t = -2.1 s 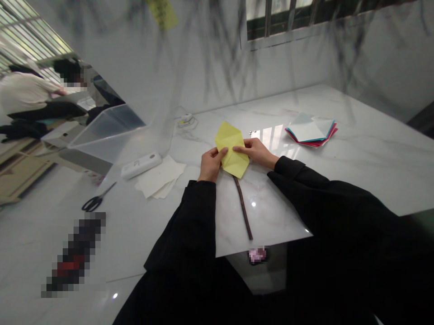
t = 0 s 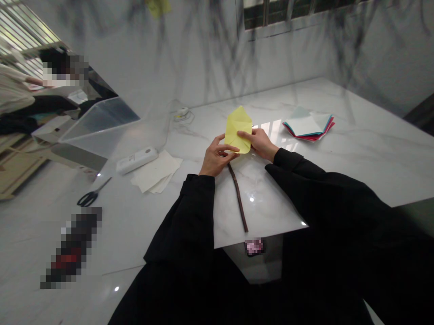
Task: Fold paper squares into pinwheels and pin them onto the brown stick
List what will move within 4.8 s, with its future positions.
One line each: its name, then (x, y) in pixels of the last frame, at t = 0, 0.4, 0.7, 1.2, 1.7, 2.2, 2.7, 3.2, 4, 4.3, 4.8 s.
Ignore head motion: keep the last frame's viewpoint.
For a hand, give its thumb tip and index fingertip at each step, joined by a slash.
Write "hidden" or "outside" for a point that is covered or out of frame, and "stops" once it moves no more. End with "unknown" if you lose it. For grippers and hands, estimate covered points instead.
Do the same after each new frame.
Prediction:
yellow folded paper square: (239, 131) (237, 130) (235, 132) (228, 133) (228, 136) (226, 136) (228, 141) stops
left hand: (241, 155)/(238, 151) (239, 147)/(235, 146) (240, 145)/(225, 129) (230, 141)/(226, 139) (230, 142)/(225, 140) (222, 138)/(211, 132) (226, 141)/(216, 131) (229, 143)/(221, 136) (229, 145)/(225, 138) stops
right hand: (236, 132)/(237, 135) (234, 133)/(235, 136) (232, 134)/(233, 139) (230, 135)/(234, 143) (232, 135)/(237, 142) (234, 128)/(234, 139) (236, 130)/(235, 138) (230, 144)/(232, 147) (229, 143)/(231, 146) stops

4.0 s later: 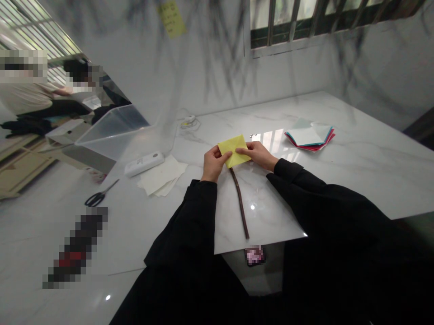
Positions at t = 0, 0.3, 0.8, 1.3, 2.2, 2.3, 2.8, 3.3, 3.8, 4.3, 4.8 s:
small dark pin: hidden hidden hidden hidden hidden hidden hidden hidden (247, 143) (238, 152) (236, 155)
right hand: (234, 150)/(236, 153) (234, 149)/(236, 152) (233, 148)/(233, 154) (254, 139)/(253, 137) (251, 148)/(252, 148) (251, 147)/(252, 148) (247, 145)/(250, 148) (246, 147)/(249, 147) (246, 142)/(247, 144) (237, 152)/(238, 152) (236, 154)/(237, 155)

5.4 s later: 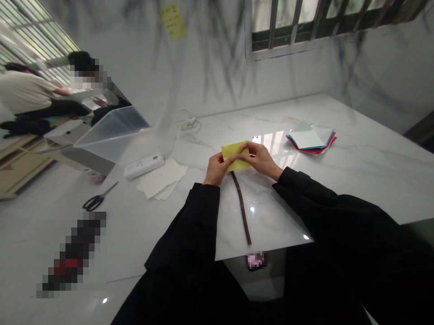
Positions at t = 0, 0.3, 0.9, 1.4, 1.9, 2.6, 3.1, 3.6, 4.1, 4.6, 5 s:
yellow folded paper square: (235, 156) (237, 156) (238, 156) (238, 157) (237, 158) (238, 159) (238, 159) (238, 160) (238, 159) (240, 158) (250, 144)
left hand: (238, 157)/(237, 152) (238, 156)/(237, 154) (239, 156)/(236, 151) (239, 155)/(236, 151) (239, 156)/(237, 152) (240, 156)/(237, 152) (240, 157)/(237, 153) (240, 158)/(238, 153) (241, 159)/(237, 154) (238, 154)/(237, 152) (231, 156)/(224, 150)
right hand: (236, 156)/(239, 153) (237, 156)/(238, 138) (236, 156)/(239, 149) (236, 157)/(240, 152) (236, 157)/(240, 154) (236, 157)/(240, 154) (237, 158)/(241, 155) (237, 158)/(240, 155) (237, 158)/(241, 155) (238, 159)/(238, 155) (248, 146)/(251, 146)

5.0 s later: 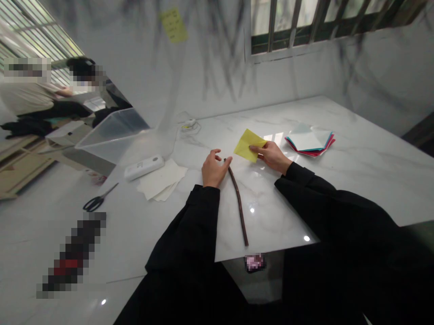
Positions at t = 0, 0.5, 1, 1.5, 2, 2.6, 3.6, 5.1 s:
yellow folded paper square: (250, 145) (249, 163) (252, 160) (247, 160) (251, 154) (246, 137) (248, 136) (235, 129)
brown stick: (239, 200) (218, 192) (222, 193) (222, 199) (225, 197) (226, 183) (225, 178) (210, 164)
small dark pin: hidden hidden hidden hidden hidden (247, 137) (248, 135) (235, 130)
left hand: (231, 157)/(224, 152) (236, 158)/(235, 155) (242, 165)/(243, 160) (242, 166)/(244, 160) (241, 166)/(243, 160) (237, 162)/(236, 155) (237, 161)/(235, 154) (226, 156)/(224, 151)
right hand: (247, 147)/(251, 147) (248, 162)/(248, 160) (248, 160)/(248, 158) (248, 162)/(246, 155) (252, 155)/(250, 147) (264, 139)/(265, 132) (260, 165)/(254, 168) (244, 183)/(241, 187)

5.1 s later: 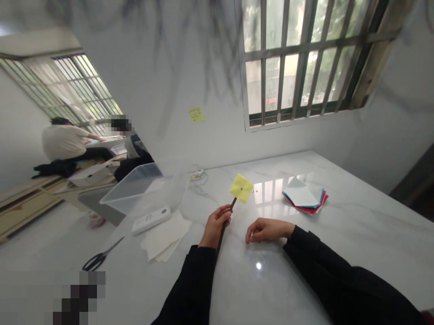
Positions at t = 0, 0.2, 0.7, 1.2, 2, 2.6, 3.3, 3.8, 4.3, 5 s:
yellow folded paper square: (241, 188) (237, 191) (240, 194) (244, 196) (244, 195) (245, 196) (245, 196) stops
small dark pin: (241, 189) (237, 190) (240, 193) (245, 195) (244, 195) (245, 196) stops
right hand: (251, 244)/(248, 247) (251, 220)/(250, 220) (254, 247)/(249, 254) (265, 209)/(263, 201) (252, 224)/(247, 219) (260, 213)/(257, 205) (265, 202)/(271, 191) (258, 208)/(257, 207) (262, 259)/(252, 260) (261, 247)/(260, 250)

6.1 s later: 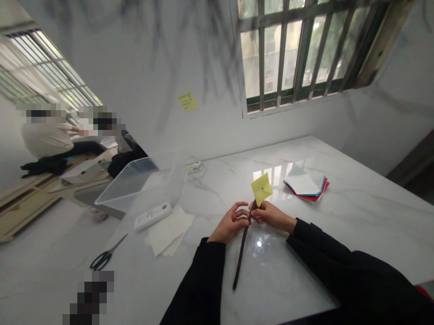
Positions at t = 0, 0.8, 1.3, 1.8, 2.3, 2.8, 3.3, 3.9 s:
yellow folded paper square: (262, 189) (240, 205) (236, 200) (237, 201) (239, 200) (241, 199) (245, 195) (245, 200)
brown stick: (241, 247) (251, 273) (242, 272) (243, 274) (239, 276) (233, 283) (251, 275) (251, 275)
small dark pin: (262, 189) (241, 204) (235, 203) (236, 203) (239, 201) (240, 199) (246, 196) (245, 200)
left hand: (249, 222)/(246, 205) (239, 206)/(242, 202) (236, 204)/(237, 201) (235, 201)/(236, 199) (238, 200)/(238, 200) (241, 199)/(239, 201) (232, 195)/(229, 194) (245, 204)/(242, 198)
right hand: (250, 214)/(251, 212) (241, 238)/(247, 237) (246, 211)/(244, 210) (242, 203)/(242, 201) (243, 203)/(242, 200) (245, 202)/(245, 200) (251, 196)/(252, 195) (249, 199)/(249, 198)

